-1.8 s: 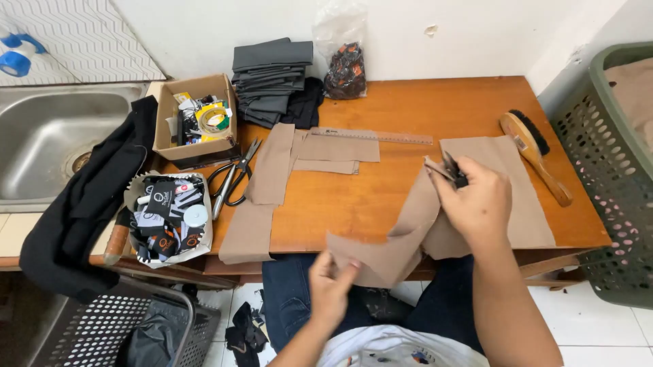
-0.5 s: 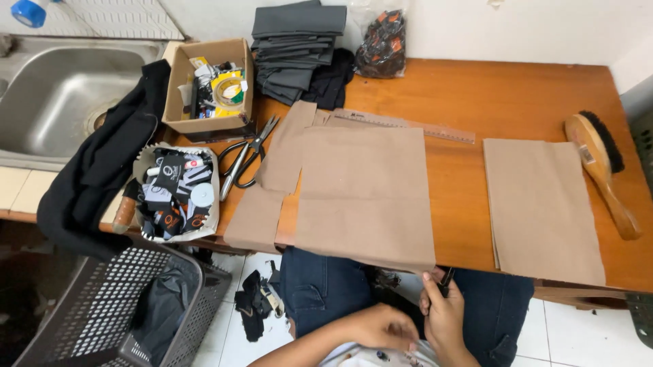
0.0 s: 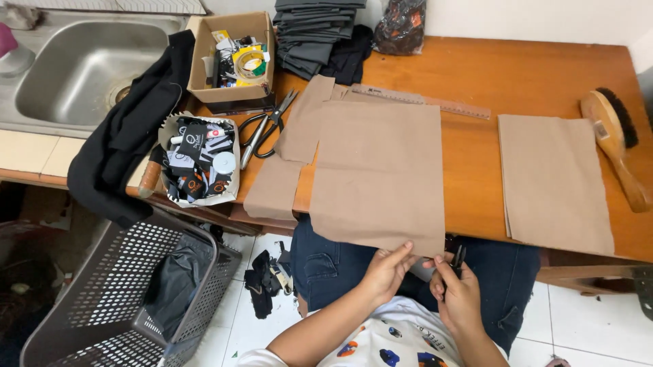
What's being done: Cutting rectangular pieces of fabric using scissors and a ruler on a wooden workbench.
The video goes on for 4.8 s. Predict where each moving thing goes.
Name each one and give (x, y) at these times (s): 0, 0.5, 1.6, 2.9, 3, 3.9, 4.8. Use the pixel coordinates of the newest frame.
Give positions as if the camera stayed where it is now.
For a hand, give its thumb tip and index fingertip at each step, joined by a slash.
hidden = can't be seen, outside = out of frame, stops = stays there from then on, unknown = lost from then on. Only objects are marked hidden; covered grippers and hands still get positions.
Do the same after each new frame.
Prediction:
small black thread snips: (457, 259) (451, 289) (444, 292) (450, 284) stops
left hand: (412, 244)/(416, 250) (431, 250)/(431, 258) (439, 258)/(438, 258) (445, 258)/(442, 255) (445, 258)/(443, 256) (447, 258)/(444, 264) (442, 259)/(441, 266)
right hand: (437, 258)/(437, 259) (457, 273)/(436, 281) (453, 276)/(429, 291) (457, 270)/(436, 286) (456, 270)/(437, 286) stops

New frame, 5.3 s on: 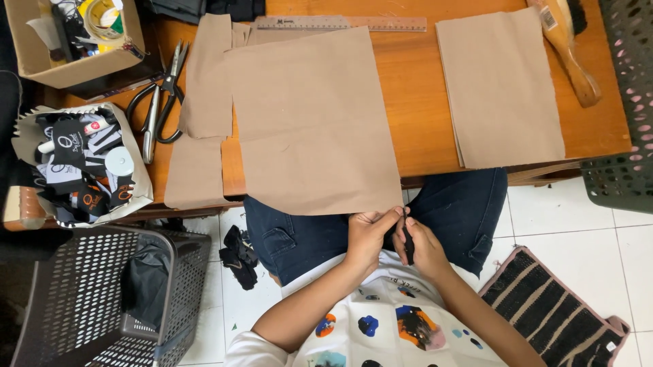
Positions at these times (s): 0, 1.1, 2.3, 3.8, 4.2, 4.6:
left hand: (400, 212)/(401, 213) (403, 213)/(403, 220) (388, 200)/(389, 196) (401, 210)/(385, 196) stops

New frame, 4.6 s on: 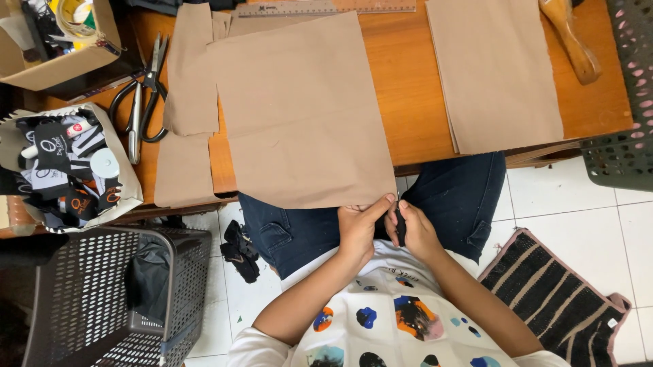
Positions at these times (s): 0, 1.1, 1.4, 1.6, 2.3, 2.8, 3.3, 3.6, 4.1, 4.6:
left hand: (397, 200)/(383, 186) (397, 201)/(384, 186) (391, 195)/(387, 198) (386, 192)/(387, 200) (387, 195)/(387, 203) (388, 195)/(388, 202) stops

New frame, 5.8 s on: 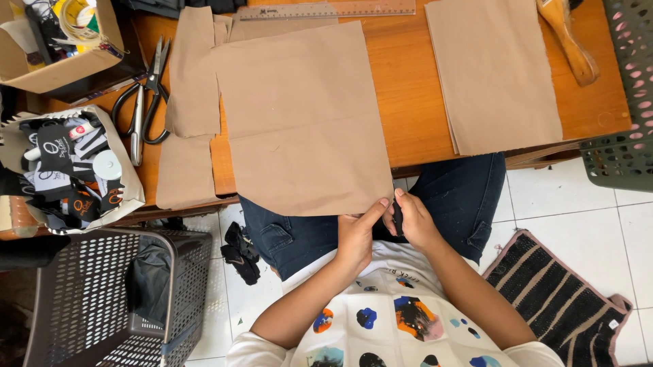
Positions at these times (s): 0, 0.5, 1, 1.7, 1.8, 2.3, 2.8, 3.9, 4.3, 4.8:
large tan fabric rectangle: (303, 121) (304, 125) (304, 126) (304, 127) (304, 127) (304, 128) (304, 129) (304, 136) stops
left hand: (386, 201)/(384, 204) (385, 208)/(383, 208) (389, 209)/(386, 206) (388, 210)/(387, 205) (388, 210)/(388, 207) (387, 212)/(385, 207) (388, 211)/(386, 209) (387, 216)/(383, 210) stops

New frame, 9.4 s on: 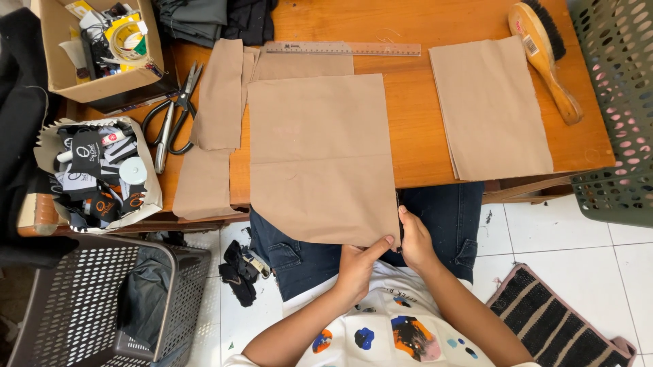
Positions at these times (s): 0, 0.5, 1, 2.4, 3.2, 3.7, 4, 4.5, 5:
right hand: (402, 208)/(391, 231) (399, 201)/(386, 229) (402, 206)/(396, 230) (396, 203)/(388, 228) (401, 210)/(381, 212) (404, 209)/(388, 207) (404, 210)/(391, 207) (403, 207)/(385, 208) (403, 204)/(382, 204)

